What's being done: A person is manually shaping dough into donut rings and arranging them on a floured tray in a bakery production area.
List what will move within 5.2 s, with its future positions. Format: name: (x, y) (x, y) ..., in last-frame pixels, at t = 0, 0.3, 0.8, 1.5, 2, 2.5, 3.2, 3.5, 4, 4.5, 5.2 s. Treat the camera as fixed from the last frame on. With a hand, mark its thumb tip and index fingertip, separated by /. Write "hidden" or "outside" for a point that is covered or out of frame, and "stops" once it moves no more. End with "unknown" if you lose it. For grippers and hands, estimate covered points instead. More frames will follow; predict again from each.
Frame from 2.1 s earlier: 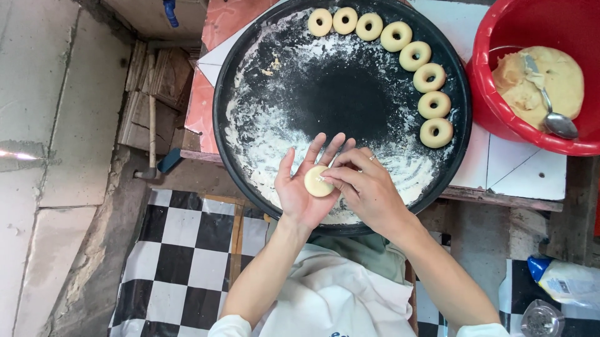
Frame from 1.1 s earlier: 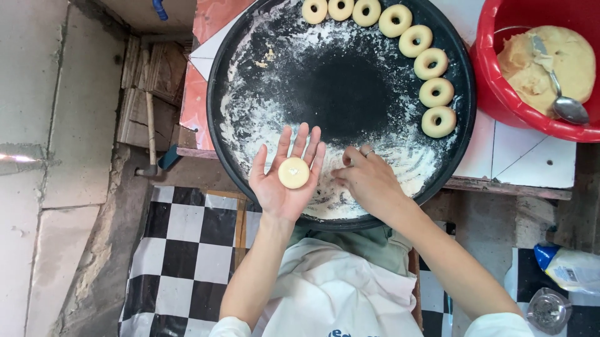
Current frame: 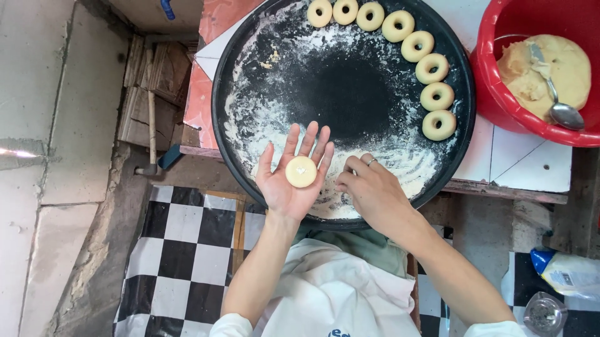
pale yellow dough piece (donut ring): (301, 171) (308, 174) (321, 177) (318, 175) (317, 174) (317, 169) (321, 171) (321, 170) (321, 165) (327, 166) (331, 163)
left hand: (269, 145)/(295, 126) (279, 146)/(305, 127) (294, 148)/(323, 131) (289, 146)/(319, 128) (288, 145)/(318, 127) (284, 138)/(328, 115) (291, 142)/(334, 121) (296, 143)/(338, 123) (312, 141)/(348, 117) (329, 148)/(364, 124) (343, 145)/(373, 127)
right hand: (342, 183)/(342, 186) (337, 175)/(336, 176) (327, 176)/(327, 175) (324, 187)/(321, 176) (327, 188)/(320, 174) (332, 199)/(327, 175) (334, 194)/(331, 180) (339, 193)/(327, 180) (346, 198)/(323, 169) (348, 194)/(324, 171) (344, 185)/(323, 170)

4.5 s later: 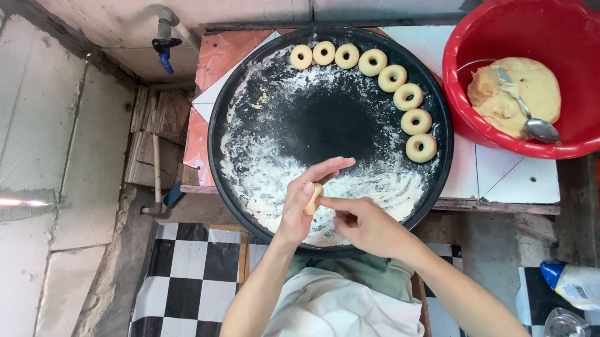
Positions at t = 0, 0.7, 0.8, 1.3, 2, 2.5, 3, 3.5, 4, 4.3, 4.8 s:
pale yellow dough piece (donut ring): (314, 198) (317, 196) (317, 194) (325, 191) (336, 186) (336, 184) (334, 171) (273, 177) (283, 195) (291, 196) (298, 199)
left hand: (311, 183)/(343, 158) (322, 181)/(351, 161) (325, 185)/(353, 164) (324, 173)/(350, 163) (342, 194)/(349, 164) (345, 202)/(342, 164) (307, 177)/(317, 156) (249, 170)/(270, 156) (248, 168)/(280, 150) (259, 169)/(290, 151) (272, 173)/(301, 157)
right hand: (338, 222)/(314, 202) (334, 215)/(313, 202) (330, 218)/(310, 199) (330, 205)/(318, 201) (343, 217)/(319, 187) (346, 217)/(321, 184) (331, 203)/(325, 195) (341, 211)/(347, 201) (324, 227)/(328, 212) (332, 217)/(326, 194) (305, 229)/(300, 199)

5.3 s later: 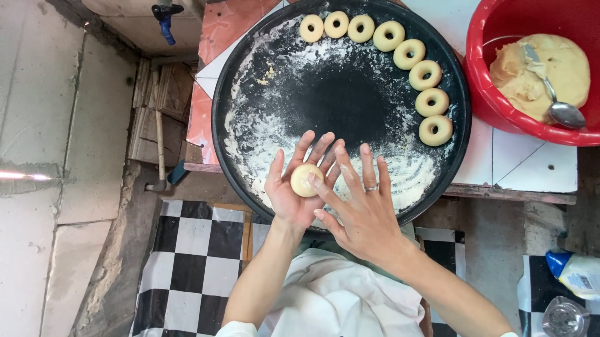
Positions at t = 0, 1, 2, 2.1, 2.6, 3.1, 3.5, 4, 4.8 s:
pale yellow dough piece (donut ring): (307, 180) (305, 181) (335, 174) (334, 173) (340, 172) (343, 172) (344, 175) (343, 173) (344, 161)
left hand: (281, 151)/(313, 135) (275, 154)/(313, 134) (344, 193)/(347, 151) (347, 191)/(341, 151) (353, 199)/(349, 150) (353, 199)/(349, 153) (348, 191)/(346, 161) (344, 183)/(347, 155) (331, 182)/(334, 145)
right hand: (315, 211)/(313, 179) (320, 216)/(316, 193) (373, 171)/(333, 177) (373, 171)/(335, 176) (376, 167)/(336, 174) (373, 167)/(334, 176) (375, 167)/(334, 175) (370, 164)/(331, 172) (360, 158)/(331, 170)

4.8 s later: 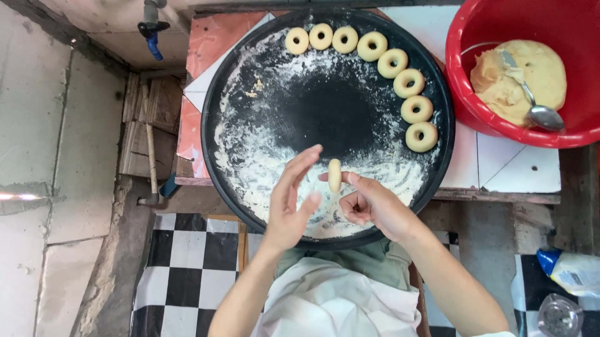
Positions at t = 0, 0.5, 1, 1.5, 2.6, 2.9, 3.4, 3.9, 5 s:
pale yellow dough piece (donut ring): (335, 175) (313, 165) (305, 200) (309, 204) (311, 205) (312, 208) (330, 196) (336, 202) (349, 202)
left hand: (322, 198)/(323, 161) (293, 164)/(312, 150) (280, 166)/(310, 159) (294, 175)/(324, 164) (299, 177)/(327, 166) (312, 185)/(338, 166) (348, 219)/(335, 167) (353, 227)/(345, 174) (333, 208)/(336, 195)
right hand: (350, 173)/(322, 184) (332, 210)/(331, 191) (327, 226)/(318, 203) (317, 231)/(312, 212) (315, 232)/(313, 215) (329, 216)/(311, 207) (365, 197)/(332, 200) (358, 200)/(328, 210) (380, 190)/(348, 207)

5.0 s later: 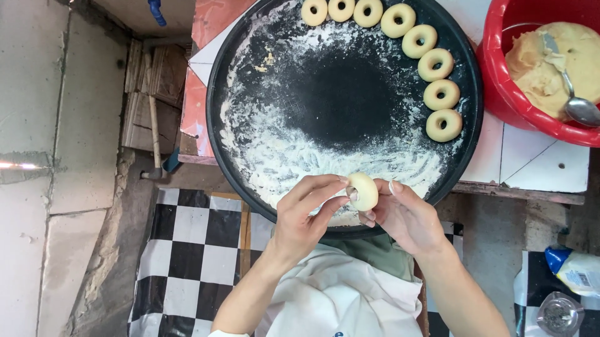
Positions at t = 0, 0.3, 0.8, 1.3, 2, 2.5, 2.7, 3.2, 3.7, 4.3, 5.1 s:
pale yellow dough piece (donut ring): (362, 192) (360, 191) (360, 193) (358, 193) (357, 198) (365, 199) (366, 198) (364, 167) (362, 137) (319, 185) (321, 188)
left hand: (344, 197)/(349, 184) (342, 194)/(347, 191) (342, 195)/(345, 190) (342, 195)/(347, 190) (343, 196)/(349, 196) (339, 193)/(343, 191) (339, 187)/(348, 182) (587, 55)/outside (346, 127)/(368, 119) (297, 145)/(329, 146) (312, 155)/(348, 146)
right hand: (396, 181)/(359, 196) (397, 183)/(360, 198) (395, 188)/(356, 200) (396, 188)/(352, 201) (408, 186)/(350, 208) (414, 183)/(358, 207) (416, 182)/(358, 202) (387, 184)/(372, 195) (362, 160)/(357, 162) (341, 200)/(335, 191) (330, 193)/(329, 191)

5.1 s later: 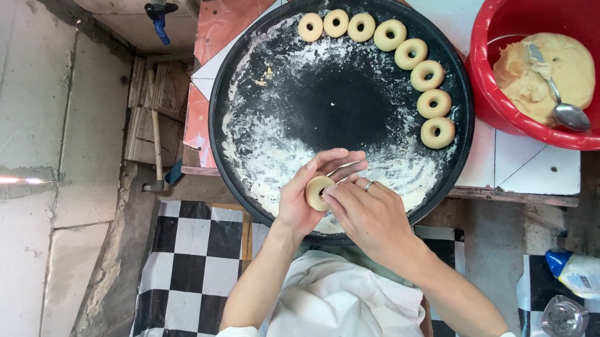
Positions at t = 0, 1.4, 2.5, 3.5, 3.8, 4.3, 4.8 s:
left hand: (311, 162)/(346, 152) (315, 165)/(349, 152) (307, 159)/(334, 148) (304, 157)/(338, 143) (303, 158)/(337, 145) (306, 159)/(338, 145) (321, 166)/(352, 151)
right hand: (330, 198)/(329, 196) (333, 202)/(329, 200) (558, 85)/(561, 96) (345, 198)/(328, 194) (342, 202)/(327, 196) stops

